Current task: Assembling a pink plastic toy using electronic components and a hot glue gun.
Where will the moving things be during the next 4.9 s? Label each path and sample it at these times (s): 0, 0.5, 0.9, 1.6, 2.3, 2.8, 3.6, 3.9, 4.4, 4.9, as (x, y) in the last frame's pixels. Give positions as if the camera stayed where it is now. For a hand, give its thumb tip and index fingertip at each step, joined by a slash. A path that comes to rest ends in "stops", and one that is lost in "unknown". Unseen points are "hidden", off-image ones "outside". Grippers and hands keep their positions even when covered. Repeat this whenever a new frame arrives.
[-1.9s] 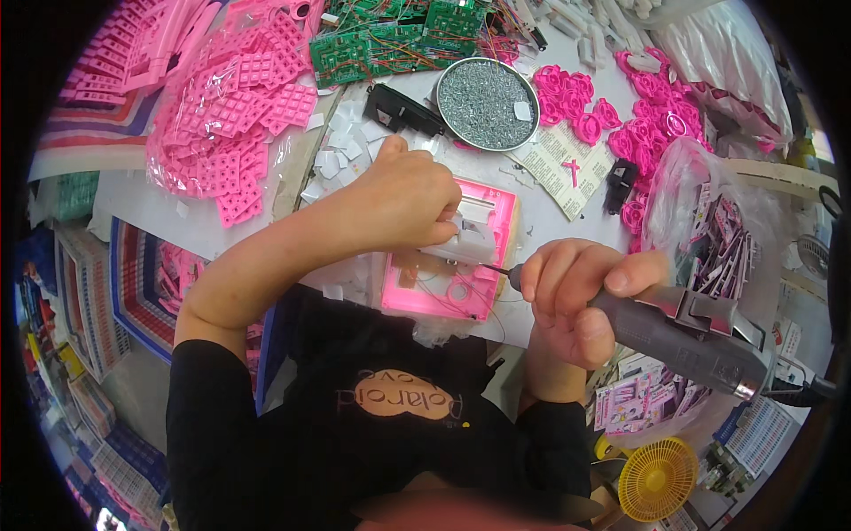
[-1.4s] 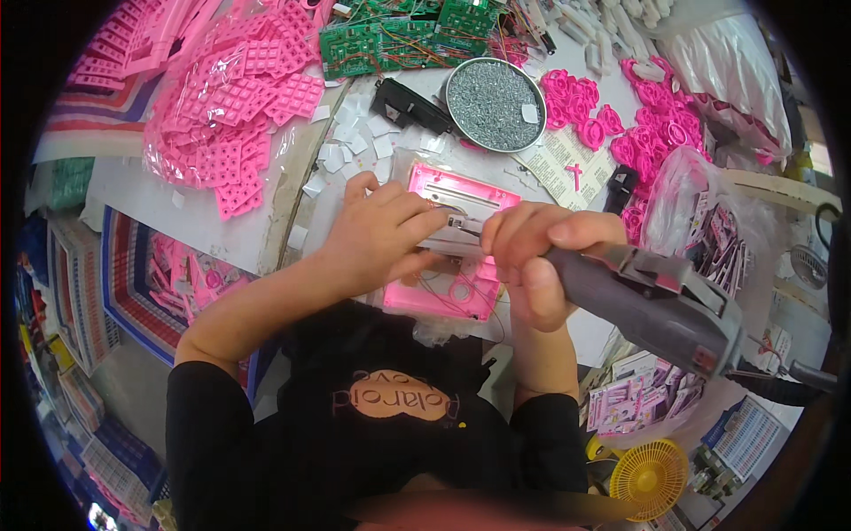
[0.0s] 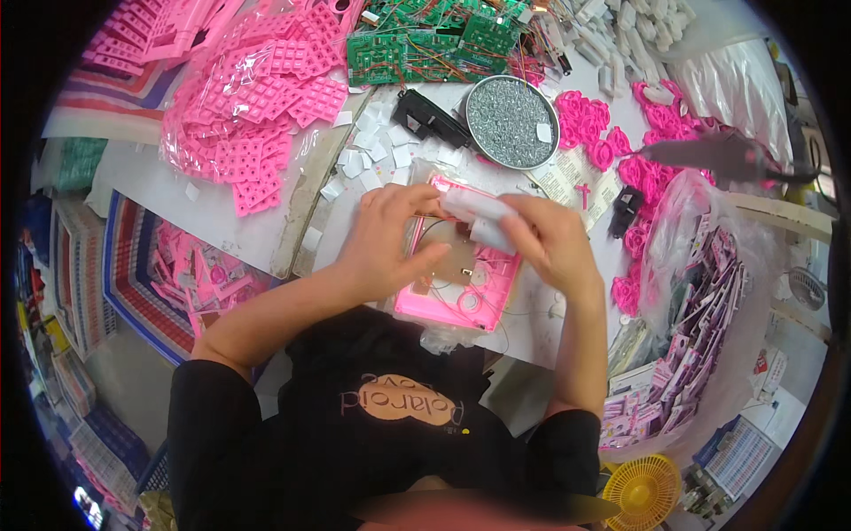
grey electric screwdriver: (711, 155) (711, 155) (711, 155) (695, 159) (670, 329) (632, 247) (664, 98) stops
pink plastic toy panel: (459, 259) (461, 260) (461, 260) (461, 260) (461, 260) (461, 260) (223, 337) hidden hidden hidden
white plastic roller mechanism: (481, 215) (478, 207) (478, 205) (490, 218) (490, 218) (496, 226) hidden hidden hidden hidden
dark pink plastic knob: hidden hidden hidden hidden hidden hidden hidden (629, 174) (471, 276) (471, 279)
left hand: (440, 251)/(438, 193) (440, 255)/(455, 204) (452, 203)/(455, 179) (505, 153)/(500, 151) (488, 255)/(498, 240) (481, 237)/(492, 218) (207, 321)/(218, 276) (305, 304)/(324, 267) (453, 307)/(472, 278) (424, 324)/(456, 290)
right hand: (501, 222)/(501, 205) (498, 238)/(499, 206) (493, 232)/(495, 204) (658, 192)/(640, 91) (617, 312)/(622, 268) (544, 202)/(562, 205) (630, 180)/(638, 177) (619, 171)/(625, 174) (486, 286)/(491, 275) (476, 270)/(482, 264)

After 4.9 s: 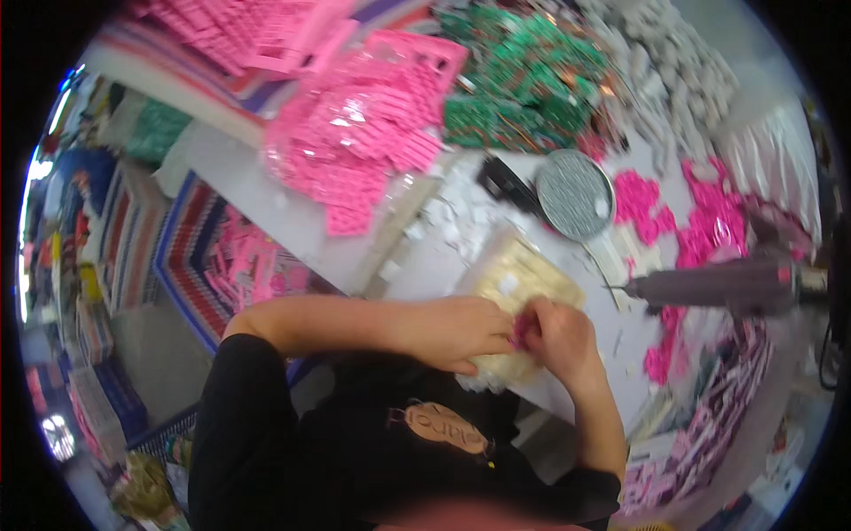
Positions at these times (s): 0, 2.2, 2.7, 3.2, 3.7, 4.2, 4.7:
pink plastic toy panel: hidden (554, 334) (567, 253) (534, 277) (529, 284) (532, 268) (539, 254)
printed cartoon card: hidden (559, 330) (541, 279) (501, 286) (505, 291) (520, 286) (529, 269)
left hand: (473, 364)/(507, 338) (532, 287)/(549, 306) (526, 302)/(503, 209) (484, 301)/(462, 214) (496, 308)/(477, 217) (505, 213)/(498, 210) (483, 260)/(467, 267)
right hand: (527, 324)/(533, 319) (603, 360)/(617, 342) (548, 323)/(579, 285) (510, 336)/(538, 282) (506, 351)/(535, 276) (518, 337)/(531, 290) (526, 334)/(551, 287)

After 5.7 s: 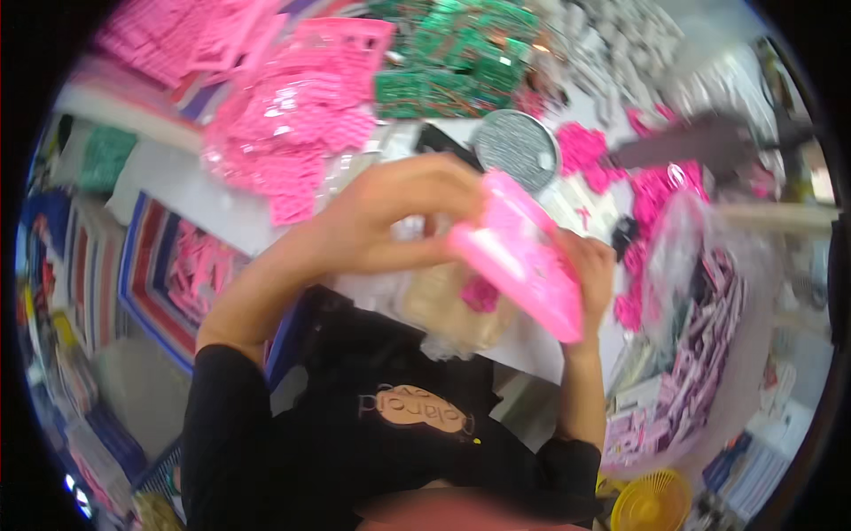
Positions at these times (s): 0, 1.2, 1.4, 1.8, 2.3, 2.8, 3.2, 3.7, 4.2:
grey electric screwdriver: (685, 143) (685, 143) (685, 143) (685, 143) (685, 143) (685, 143) (685, 143) (705, 148) (648, 341)
pink plastic toy panel: (519, 255) (471, 281) (469, 281) (475, 279) stops
small white plastic gear: (583, 322) (583, 322) (574, 322) (584, 308) (499, 301) (496, 302) stops
left hand: (466, 247)/(482, 220) (437, 342)/(465, 312) (436, 342)/(463, 313) (450, 345)/(478, 307) (443, 342)/(468, 314) (442, 341)/(466, 312) (523, 179)/(522, 169) (533, 186)/(524, 178) (482, 319)/(489, 313)
right hand: (540, 277)/(550, 244) (550, 309)/(560, 287) (571, 323)/(582, 313) (567, 298)/(569, 289) (498, 303)/(506, 299) (497, 299)/(506, 293) (496, 301)/(506, 296) (695, 181)/(715, 164) (590, 349)/(610, 301)

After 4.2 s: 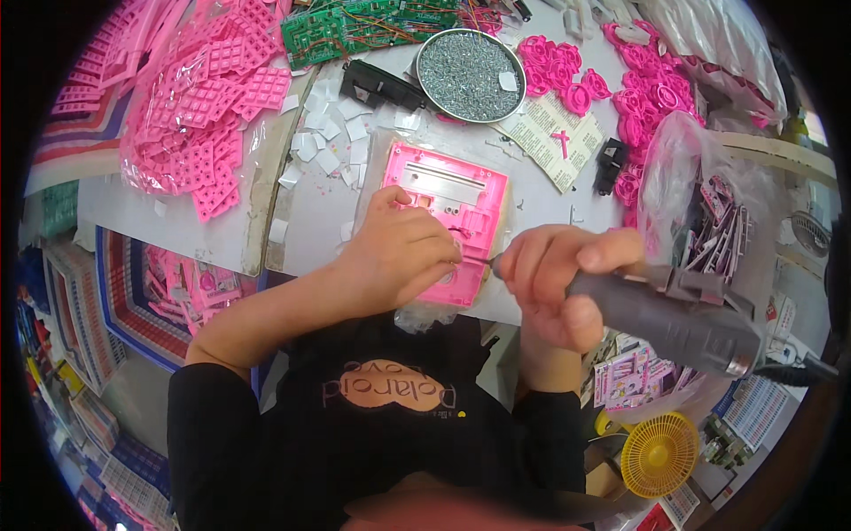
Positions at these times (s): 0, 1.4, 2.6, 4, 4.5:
grey electric screwdriver: (652, 313) (688, 255) hidden (742, 98) (742, 98)
pink button keypad: hidden (263, 91) (410, 218) (395, 220) (395, 220)
brown-backed circuit board with wires: hidden hidden hidden (357, 89) (353, 210)
left hand: (444, 269)/(449, 262) (288, 102)/(285, 77) (379, 255)/(393, 237) (357, 121)/(338, 118) (356, 242)/(358, 183)
right hand: (570, 317)/(593, 247) (626, 244)/(623, 181) (425, 207)/(428, 182) (420, 203)/(408, 151) (416, 195)/(403, 180)

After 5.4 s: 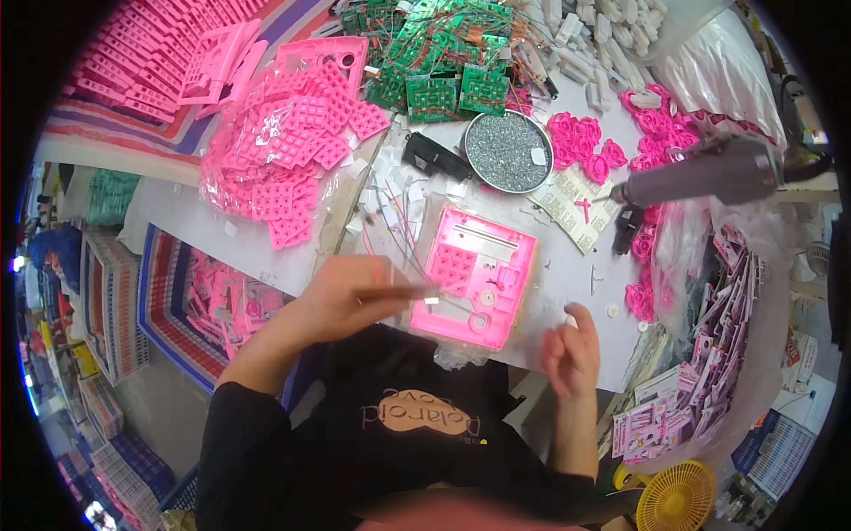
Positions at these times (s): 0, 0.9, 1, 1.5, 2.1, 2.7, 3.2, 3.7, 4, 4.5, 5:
grey electric screwdriver: (702, 177) (702, 177) (702, 177) (702, 177) (702, 177) (702, 177) (702, 177) (657, 178) (616, 319) (621, 305) (594, 285)
brown-backed circuit board with wires: (396, 292) (468, 289) (465, 279) (453, 273) (458, 268) stops
left hand: (398, 306)/(410, 289) (429, 351)/(444, 315) (426, 349)/(439, 308) (418, 315)/(423, 284) (434, 328)/(443, 287) (510, 155)/(504, 150) (451, 291)/(449, 282) (445, 297)/(451, 291) (452, 298)/(453, 292) (448, 313)/(454, 292) (449, 311)/(456, 296)
right hand: (563, 327)/(558, 304) (474, 291)/(467, 263) (472, 277)/(466, 253) (461, 267)/(463, 238) (453, 321)/(456, 275) (441, 319)/(454, 276) (464, 329)/(454, 293) (602, 208)/(582, 132) (513, 317)/(523, 277) (516, 285)/(531, 261) (494, 268)/(506, 252)

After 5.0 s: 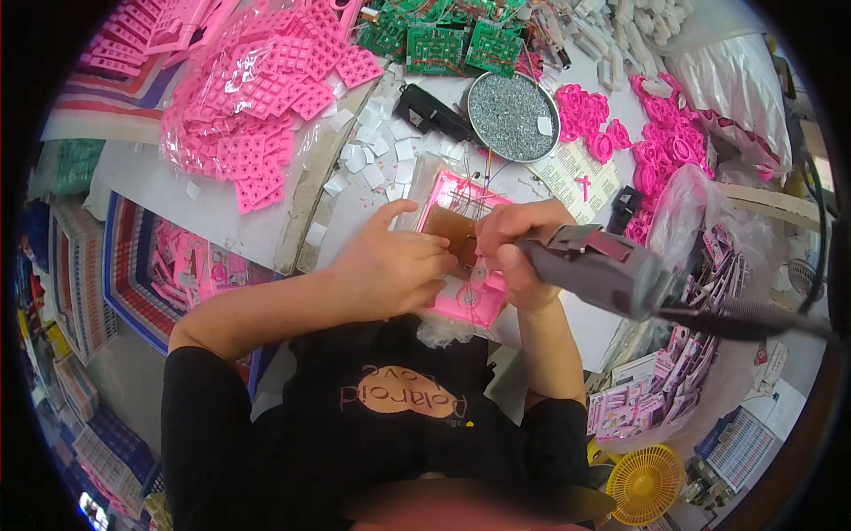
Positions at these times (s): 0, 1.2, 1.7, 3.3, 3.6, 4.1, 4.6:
grey electric screwdriver: (592, 269) (657, 325) (591, 303) (566, 326) (563, 305) (535, 249) (613, 233)
left hand: (435, 285)/(443, 269) (471, 254)/(472, 245) (499, 108)/(493, 106) (436, 262)/(426, 254) (439, 263)/(419, 250) (380, 308)/(370, 299) (426, 305)/(423, 299)
right hand: (497, 248)/(512, 231) (583, 312)/(592, 259) (490, 295)/(510, 267) (523, 323)/(527, 266) (510, 300)/(516, 252) (448, 228)/(472, 207) (524, 230)/(543, 165)

